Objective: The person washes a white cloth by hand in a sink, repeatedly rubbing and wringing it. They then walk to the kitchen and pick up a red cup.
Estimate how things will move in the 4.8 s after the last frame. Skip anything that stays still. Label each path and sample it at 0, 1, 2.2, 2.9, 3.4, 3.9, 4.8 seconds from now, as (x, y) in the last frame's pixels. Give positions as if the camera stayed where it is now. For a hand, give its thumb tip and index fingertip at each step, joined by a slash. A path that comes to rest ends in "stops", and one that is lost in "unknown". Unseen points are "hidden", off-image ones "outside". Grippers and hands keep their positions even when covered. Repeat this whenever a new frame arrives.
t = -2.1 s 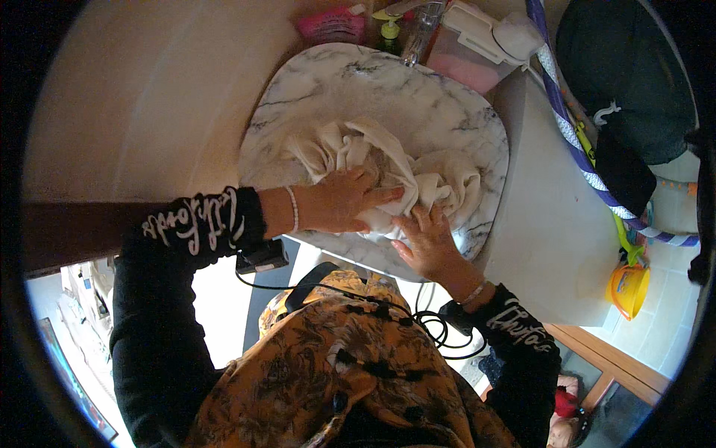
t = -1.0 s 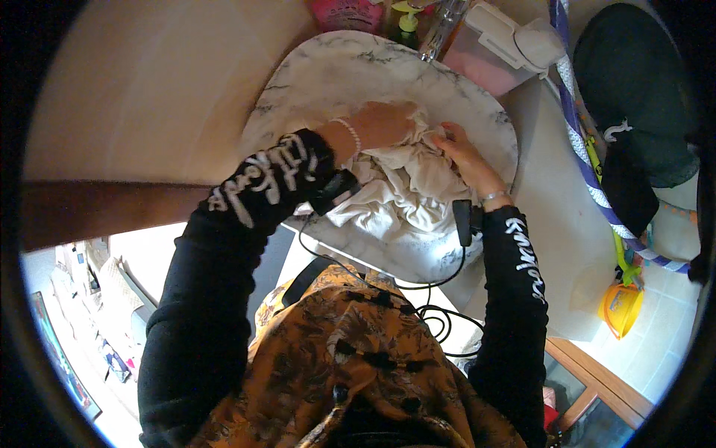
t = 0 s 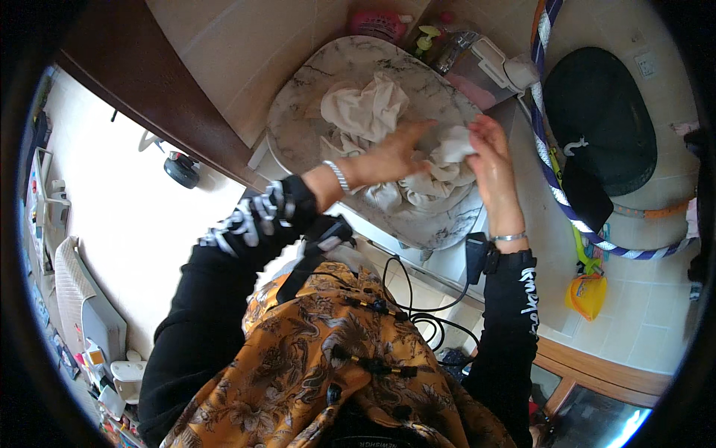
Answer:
white cloth garment: (386, 134) (399, 160) (417, 162) (417, 146) (404, 160) (401, 165) (415, 168)
left hand: (429, 160)/(435, 133) (374, 142)/(373, 135) (389, 148)/(405, 141) (432, 183)/(438, 162) (423, 216)/(439, 212) (409, 233)/(428, 227) (403, 226)/(422, 222)
right hand: (472, 134)/(476, 115) (468, 208)/(468, 200) (527, 152)/(512, 147) (522, 138)/(501, 132) (471, 156)/(473, 155) (463, 145)/(465, 134) (489, 139)/(491, 140)

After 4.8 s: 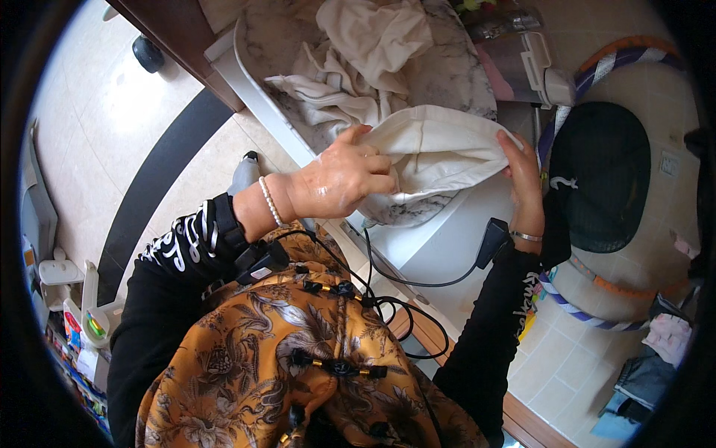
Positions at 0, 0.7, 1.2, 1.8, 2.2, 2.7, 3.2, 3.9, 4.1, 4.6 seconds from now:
white cloth garment: (403, 123) (402, 145) (401, 129) (429, 136) (396, 132) (399, 106) (381, 72) (413, 94) (406, 113) (385, 125)
left hand: (362, 186)/(387, 190) (395, 134)/(405, 110) (415, 107)/(420, 106) (427, 87)/(423, 93) (405, 81)/(400, 71) (368, 109)/(387, 109) (356, 127)/(379, 117) (427, 14)/(409, 36) (404, 78)/(390, 69) (408, 100)/(424, 99)
right hand: (498, 132)/(496, 134) (494, 151)/(498, 130) (403, 225)/(410, 198) (503, 228)/(511, 224) (480, 176)/(491, 167) (481, 101)/(496, 89) (418, 82)/(413, 63) (497, 105)/(504, 73) (342, 151)/(328, 127) (459, 106)/(428, 100)

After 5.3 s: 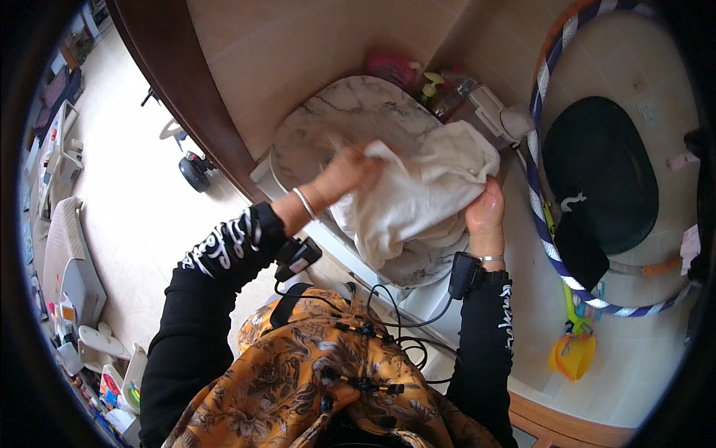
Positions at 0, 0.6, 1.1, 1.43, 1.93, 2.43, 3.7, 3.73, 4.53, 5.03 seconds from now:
white cloth garment: (408, 190) (394, 215) (413, 205) (408, 210) (409, 216) (401, 208) (405, 209) (405, 208) (361, 182) (362, 180)
left hand: (380, 163)/(388, 159) (367, 253)/(384, 255) (363, 196)/(360, 175) (359, 186)/(363, 175) (345, 178)/(352, 169) (336, 184)/(352, 175) (392, 183)/(400, 166) (393, 182)/(400, 166) (393, 167)/(404, 164) (394, 161)/(411, 160)
right hand: (478, 177)/(479, 149) (457, 224)/(450, 221) (493, 203)/(494, 192) (494, 215)/(490, 202) (517, 237)/(505, 225) (519, 242)/(505, 232) (483, 193)/(481, 183) (476, 195)/(476, 184) (392, 184)/(396, 160) (394, 166)/(395, 145)

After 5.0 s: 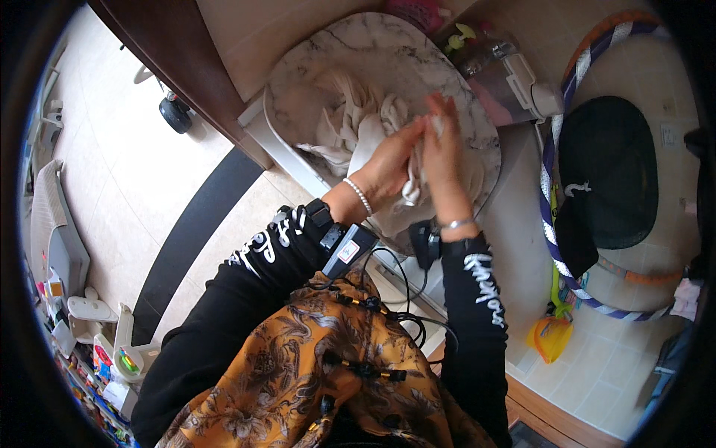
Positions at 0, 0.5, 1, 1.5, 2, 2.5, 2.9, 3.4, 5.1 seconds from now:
white cloth garment: (375, 134) (380, 136) (426, 156) (403, 162) (397, 165) (397, 156) (410, 138) (398, 152) (403, 155)
left hand: (416, 117)/(435, 119) (424, 121)/(443, 125) (424, 92)/(449, 99) (377, 197)/(400, 160) (412, 144)/(409, 127) (378, 102)/(371, 91) (401, 80)/(402, 67) (361, 105)/(386, 104) (409, 104)/(405, 96)
right hand: (415, 123)/(419, 99) (429, 117)/(430, 96) (503, 122)/(487, 110) (399, 202)/(410, 174) (418, 156)/(422, 142) (455, 160)/(477, 149) (471, 150)/(478, 139) (436, 201)/(452, 175) (450, 143)/(448, 139)

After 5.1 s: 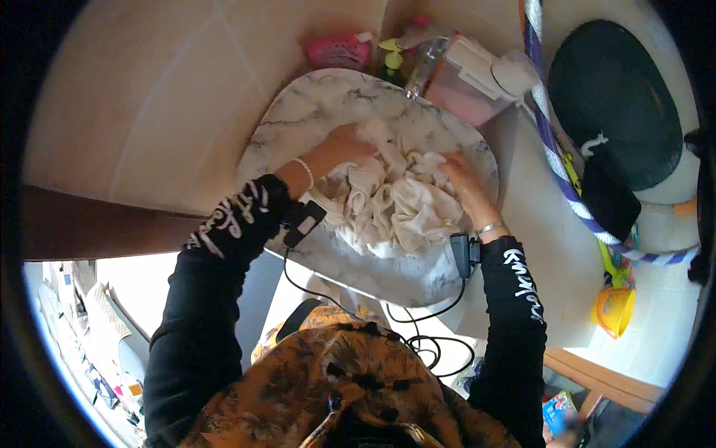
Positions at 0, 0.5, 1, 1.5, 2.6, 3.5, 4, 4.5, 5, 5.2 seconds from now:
white cloth garment: (394, 199) (381, 217) (386, 195) (387, 201) (377, 205) (376, 192) (368, 185) (378, 206) (366, 218) (354, 229)
left hand: (376, 150)/(372, 140) (340, 219)/(352, 182) (364, 221)/(368, 194) (381, 174)/(378, 152) (353, 250)/(360, 201) (345, 252)/(356, 210) (295, 214)/(306, 203) (321, 181)/(317, 163) (306, 176)/(311, 169) (311, 194)/(319, 182)
right hand: (437, 167)/(436, 159) (434, 241)/(425, 233) (400, 218)/(412, 203) (412, 183)/(414, 162) (388, 260)/(395, 234) (429, 182)/(434, 165) (347, 215)/(346, 198) (441, 235)/(444, 211) (427, 243)/(427, 211) (354, 199)/(345, 166)

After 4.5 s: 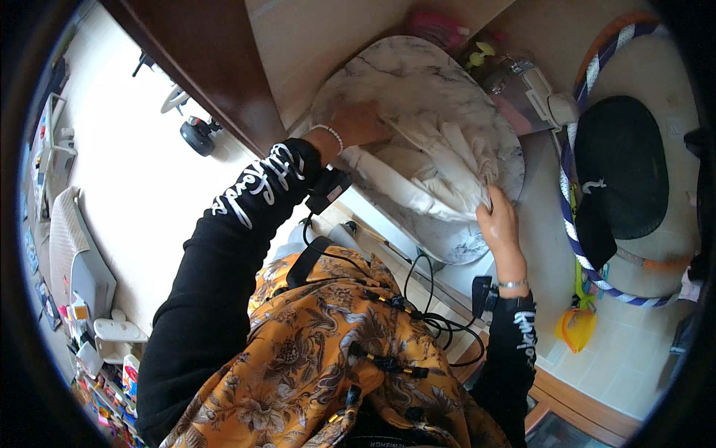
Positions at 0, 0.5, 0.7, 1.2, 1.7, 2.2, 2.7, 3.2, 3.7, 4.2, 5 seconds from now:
white cloth garment: (431, 168) (426, 173) (416, 178) (428, 166) (427, 172) (414, 171) (411, 169) (412, 177) (413, 178) (410, 176) (415, 180)
left hand: (380, 131)/(379, 114) (382, 119)/(384, 115) (392, 134)/(399, 127) (372, 129)/(382, 115) (397, 130)/(409, 120) (399, 137)/(398, 120) (393, 111)/(399, 106) (421, 140)/(419, 131) (410, 158)/(419, 148) (409, 148)/(415, 137) (411, 139)/(415, 127)
right hand: (482, 206)/(486, 189) (469, 209)/(477, 182) (420, 153)/(424, 123) (498, 134)/(493, 119) (496, 175)/(486, 160) (464, 143)/(460, 124) (437, 147)/(432, 131) (427, 149)/(428, 129) (421, 158)/(422, 120) (418, 150)/(419, 132) (416, 140)/(419, 127)

